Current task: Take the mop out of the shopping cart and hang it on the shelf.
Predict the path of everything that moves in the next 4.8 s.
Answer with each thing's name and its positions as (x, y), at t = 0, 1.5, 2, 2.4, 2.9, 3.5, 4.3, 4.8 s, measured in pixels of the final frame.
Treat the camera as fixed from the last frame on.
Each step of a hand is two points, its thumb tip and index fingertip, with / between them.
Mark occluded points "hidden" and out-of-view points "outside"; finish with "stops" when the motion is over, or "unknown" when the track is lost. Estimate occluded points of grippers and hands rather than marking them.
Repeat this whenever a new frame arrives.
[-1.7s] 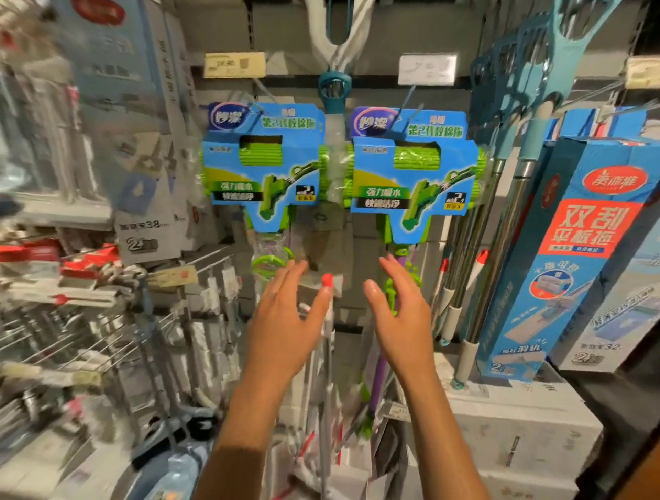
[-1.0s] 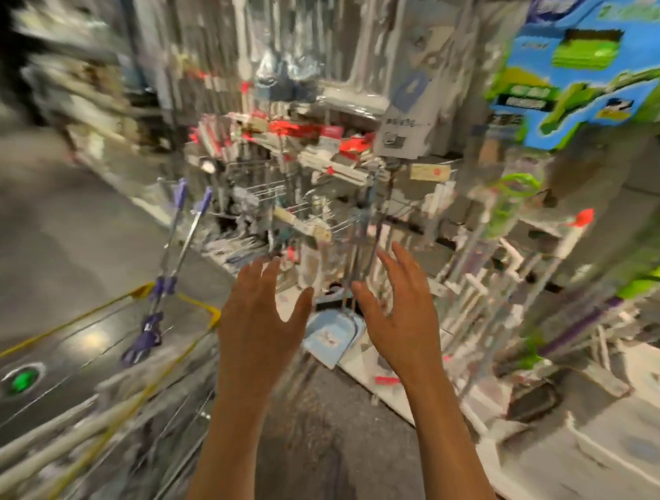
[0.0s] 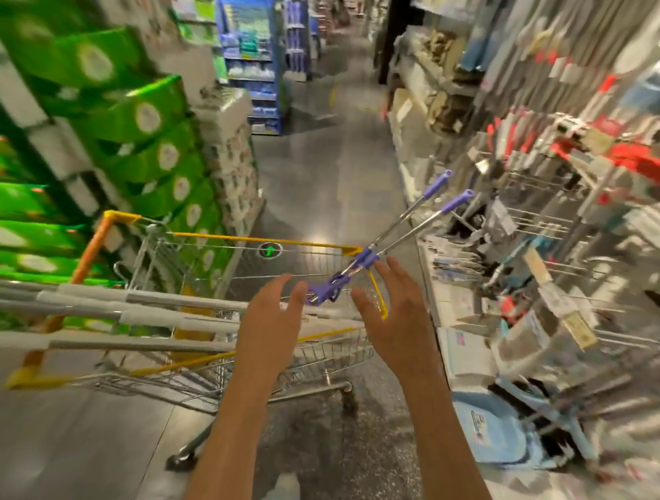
purple sponge mop with steel pole: (359, 260) (359, 260) (364, 254) (362, 257) (362, 241) (362, 215) (381, 165) (403, 154)
left hand: (302, 281)/(291, 273) (302, 267)/(311, 274) (316, 285)/(331, 286) (316, 280)/(329, 280) (313, 265)/(321, 261) (314, 233)/(324, 227) (321, 165)/(329, 164) (342, 119)/(348, 117)
right hand: (353, 286)/(373, 260) (323, 252)/(326, 252) (333, 266)/(348, 272) (333, 269)/(340, 277) (323, 250)/(333, 254) (325, 217)/(336, 222) (343, 153)/(343, 163) (370, 116)/(365, 125)

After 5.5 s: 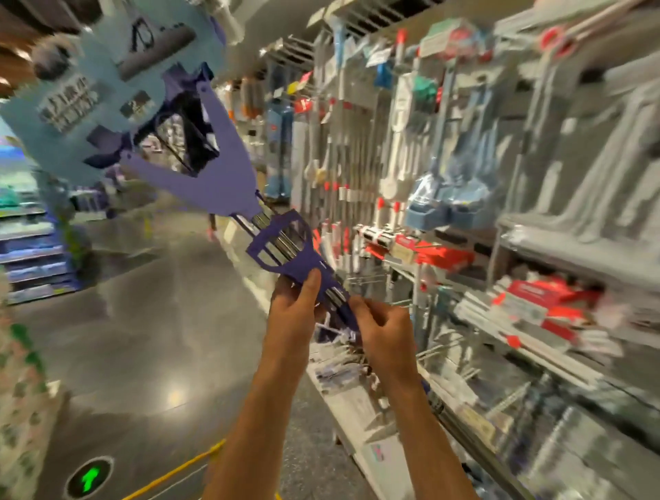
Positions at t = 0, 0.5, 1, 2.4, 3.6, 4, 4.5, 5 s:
purple sponge mop with steel pole: (373, 350) (542, 368) outside hidden outside outside outside outside
left hand: (313, 273)/(313, 261) (544, 269)/(527, 242) outside unknown
right hand: (353, 295)/(341, 303) (573, 319)/(556, 327) outside unknown

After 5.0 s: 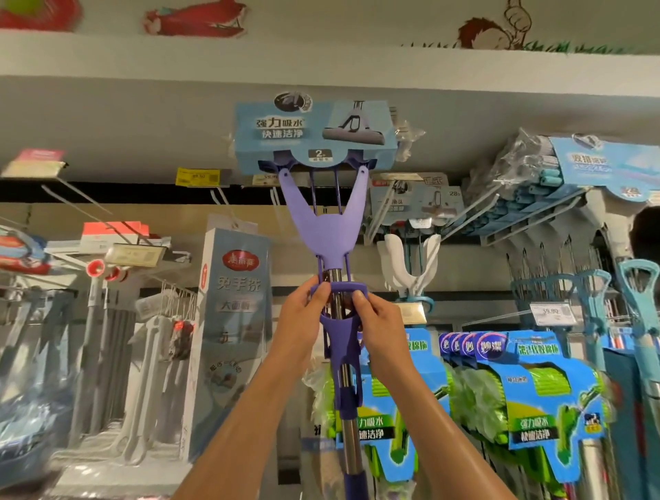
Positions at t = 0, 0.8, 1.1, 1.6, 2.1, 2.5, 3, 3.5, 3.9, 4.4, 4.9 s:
purple sponge mop with steel pole: (350, 418) (353, 378) (356, 375) (344, 369) (338, 375) (325, 379) (337, 375) (332, 380) (329, 380) (322, 382) (309, 385)
left hand: (325, 284)/(340, 281) (338, 264)/(347, 264) (344, 263)/(349, 261) (344, 259)/(352, 263) (325, 272)/(332, 275) (320, 282)/(327, 284) (326, 285)/(334, 286) (325, 295)/(332, 295) (323, 297)/(331, 296) (308, 295)/(314, 296) (283, 328)/(275, 303)
right hand: (356, 291)/(339, 302) (359, 275)/(344, 283) (362, 272)/(346, 277) (361, 271)/(345, 279) (346, 277)/(335, 290) (339, 289)/(326, 297) (345, 290)/(336, 296) (343, 299)/(334, 305) (342, 301)/(331, 308) (336, 300)/(342, 296) (315, 325)/(325, 309)

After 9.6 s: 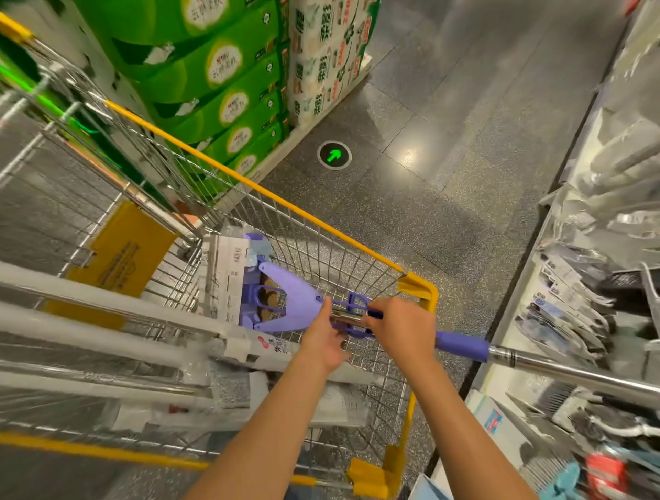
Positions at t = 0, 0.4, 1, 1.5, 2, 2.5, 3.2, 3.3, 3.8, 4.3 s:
purple sponge mop with steel pole: (428, 338) (441, 336) (455, 330) (577, 335) hidden hidden hidden hidden hidden hidden
left hand: (333, 297)/(352, 314) (343, 299)/(356, 305) (340, 256)/(345, 259) (423, 153)/(419, 169) unknown
right hand: (365, 312)/(370, 312) (376, 310)/(375, 298) (375, 268)/(379, 264) (498, 190)/(485, 208) unknown

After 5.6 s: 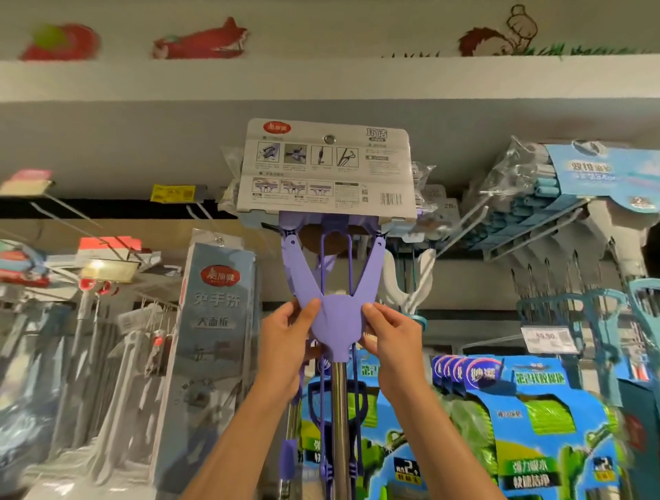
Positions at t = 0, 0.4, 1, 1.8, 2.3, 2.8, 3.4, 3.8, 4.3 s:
purple sponge mop with steel pole: (341, 454) (313, 424) (263, 397) (277, 369) (283, 367) (298, 363) (314, 362) (316, 366) (309, 371)
left hand: (314, 302)/(320, 300) (289, 283)/(295, 282) (252, 266)/(258, 265) (262, 241)/(262, 242) (263, 244)/(262, 245) (293, 239)/(290, 238) (305, 247)/(302, 246) (299, 257)/(302, 260) (296, 267)/(298, 268)
right hand: (363, 306)/(352, 308) (336, 288)/(326, 288) (295, 270)/(288, 269) (302, 250)/(295, 253) (298, 252)/(291, 256) (324, 253)/(318, 256) (335, 257)/(331, 261) (330, 264)/(328, 268) (326, 271)/(329, 274)

